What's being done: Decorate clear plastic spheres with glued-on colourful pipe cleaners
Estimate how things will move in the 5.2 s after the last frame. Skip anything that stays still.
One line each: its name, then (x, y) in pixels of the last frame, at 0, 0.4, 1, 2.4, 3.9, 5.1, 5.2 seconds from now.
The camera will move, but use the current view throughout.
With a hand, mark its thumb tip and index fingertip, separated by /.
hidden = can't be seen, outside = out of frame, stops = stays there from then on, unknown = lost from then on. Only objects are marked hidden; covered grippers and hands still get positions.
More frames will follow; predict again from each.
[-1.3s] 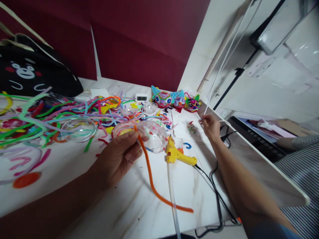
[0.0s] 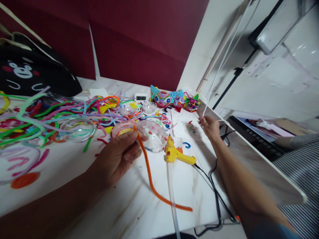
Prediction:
long orange pipe cleaner: (152, 183) (152, 184) (152, 187) (168, 178) (168, 177) (153, 146) (153, 145)
left hand: (142, 134)/(142, 138) (142, 134)/(145, 140) (142, 134)/(142, 139) (140, 134)/(142, 137) (147, 142)/(142, 138) (142, 137)/(138, 131) (142, 137)/(139, 131)
right hand: (201, 116)/(198, 120) (198, 117)/(198, 121) (185, 123)/(182, 126) (151, 149)/(154, 170) (147, 152)/(153, 167) (155, 145)/(164, 157) (156, 144)/(164, 155)

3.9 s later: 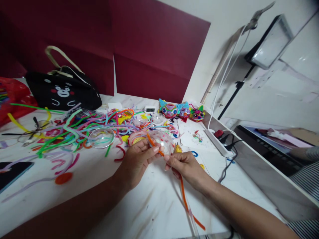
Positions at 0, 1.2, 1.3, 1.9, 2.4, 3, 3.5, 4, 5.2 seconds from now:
clear plastic half-sphere with coloured specks: (161, 142) (161, 139) (160, 139) (161, 134) (166, 124) (182, 111) (177, 117) (174, 120) (173, 120)
long orange pipe cleaner: (180, 178) (166, 151) (166, 150) (168, 149) (171, 140) (182, 126) (170, 127) (171, 128) (207, 122)
left hand: (162, 147)/(157, 144) (157, 143)/(154, 138) (157, 143)/(155, 138) (161, 148)/(159, 145) (168, 138)/(165, 134) (184, 121)/(184, 120) (185, 128)/(180, 124) (184, 132)/(176, 125) (181, 133)/(174, 126)
right hand: (162, 156)/(166, 171) (168, 151)/(175, 162) (168, 150)/(175, 161) (173, 145)/(173, 146) (177, 136)/(177, 124) (189, 125)/(187, 116) (184, 130)/(183, 122) (183, 132)/(183, 126) (181, 130)/(181, 134)

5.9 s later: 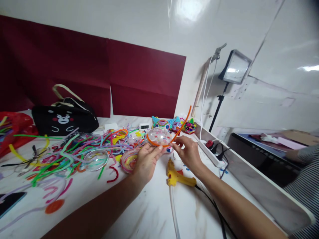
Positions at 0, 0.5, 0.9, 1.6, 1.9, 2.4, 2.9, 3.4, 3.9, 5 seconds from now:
clear plastic half-sphere with coloured specks: (159, 137) (160, 138) (159, 139) (158, 140) (160, 141) (160, 141) (159, 141) (159, 141) (159, 141) (163, 146)
left hand: (165, 146)/(159, 141) (166, 147)/(161, 143) (167, 149)/(162, 143) (168, 150)/(162, 144) (170, 151)/(164, 143) (170, 151)/(164, 143) (169, 151)/(163, 144) (169, 150)/(163, 143) (167, 150)/(161, 144) (173, 154)/(165, 150)
right hand: (172, 141)/(174, 144) (173, 145)/(171, 146) (173, 146)/(171, 148) (173, 148)/(170, 151) (175, 146)/(173, 149) (175, 146)/(171, 147) (172, 144)/(170, 147) (174, 145)/(170, 145) (171, 149)/(166, 144) (174, 151)/(170, 144)

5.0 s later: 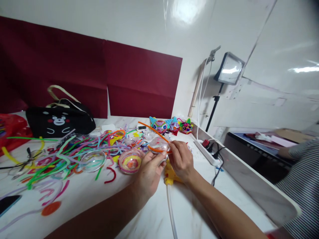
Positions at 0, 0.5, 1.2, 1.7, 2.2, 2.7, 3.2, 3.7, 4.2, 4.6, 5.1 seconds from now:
clear plastic half-sphere with coloured specks: (159, 145) (169, 145) (171, 153) (173, 154) (177, 156) (176, 157) (176, 157) (175, 158) (175, 147) (175, 145) (165, 140)
long orange pipe cleaner: (168, 143) (179, 139) (178, 159) (181, 159) (184, 158) (186, 158) (185, 159) (185, 159) (184, 141) (184, 140) (176, 141)
left hand: (169, 153)/(162, 149) (176, 170)/(175, 164) (166, 143)/(171, 147) (170, 145)/(174, 150) (161, 155)/(179, 157) (168, 152)/(184, 154) (169, 153)/(184, 155) (166, 152)/(182, 153) (167, 156)/(170, 152) (182, 150)/(179, 149) (170, 145)/(168, 144)
right hand: (171, 151)/(167, 144) (183, 149)/(179, 142) (182, 154)/(179, 146) (184, 154)/(179, 146) (186, 152)/(182, 146) (188, 151)/(183, 147) (189, 151)/(183, 147) (189, 152)/(183, 148) (188, 149)/(185, 142) (186, 149)/(184, 143) (175, 151)/(175, 139)

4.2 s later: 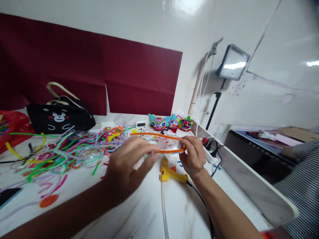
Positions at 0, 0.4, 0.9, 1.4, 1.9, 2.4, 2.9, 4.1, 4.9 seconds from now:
clear plastic half-sphere with coloured specks: (168, 145) (168, 143) (159, 138) (158, 140) stops
long orange pipe cleaner: (177, 139) (177, 139) (170, 139) (171, 142) (172, 142) (173, 142) (174, 144) (173, 144) (176, 152)
left hand: (157, 155)/(161, 150) (174, 149)/(172, 148) (163, 143)/(162, 142) (160, 146)/(158, 144) (157, 142)/(157, 142) (156, 142)/(157, 140) (159, 143)/(160, 141) (161, 144)/(161, 144) (161, 145)/(161, 146)
right hand: (181, 147)/(178, 140) (180, 148)/(177, 141) (168, 149)/(168, 137) (169, 143)/(170, 143) (168, 145)/(169, 143) (168, 151)/(168, 147) (168, 148)/(166, 149) (168, 150)/(169, 152) (170, 146)/(168, 147)

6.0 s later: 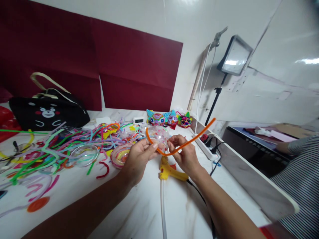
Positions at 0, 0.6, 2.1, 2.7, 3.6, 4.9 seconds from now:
long orange pipe cleaner: (177, 149) (180, 153) (171, 142) (173, 142) (175, 145) (176, 147)
left hand: (162, 143)/(160, 143) (163, 146)/(161, 146) (156, 138)/(156, 135) (157, 139)/(157, 137) (160, 142)/(159, 143) (160, 143)/(159, 144)
right hand: (170, 144)/(169, 144) (169, 147)/(170, 148) (168, 142)/(174, 145) (186, 128)/(191, 132) (186, 133)/(187, 133) (189, 131)/(190, 131)

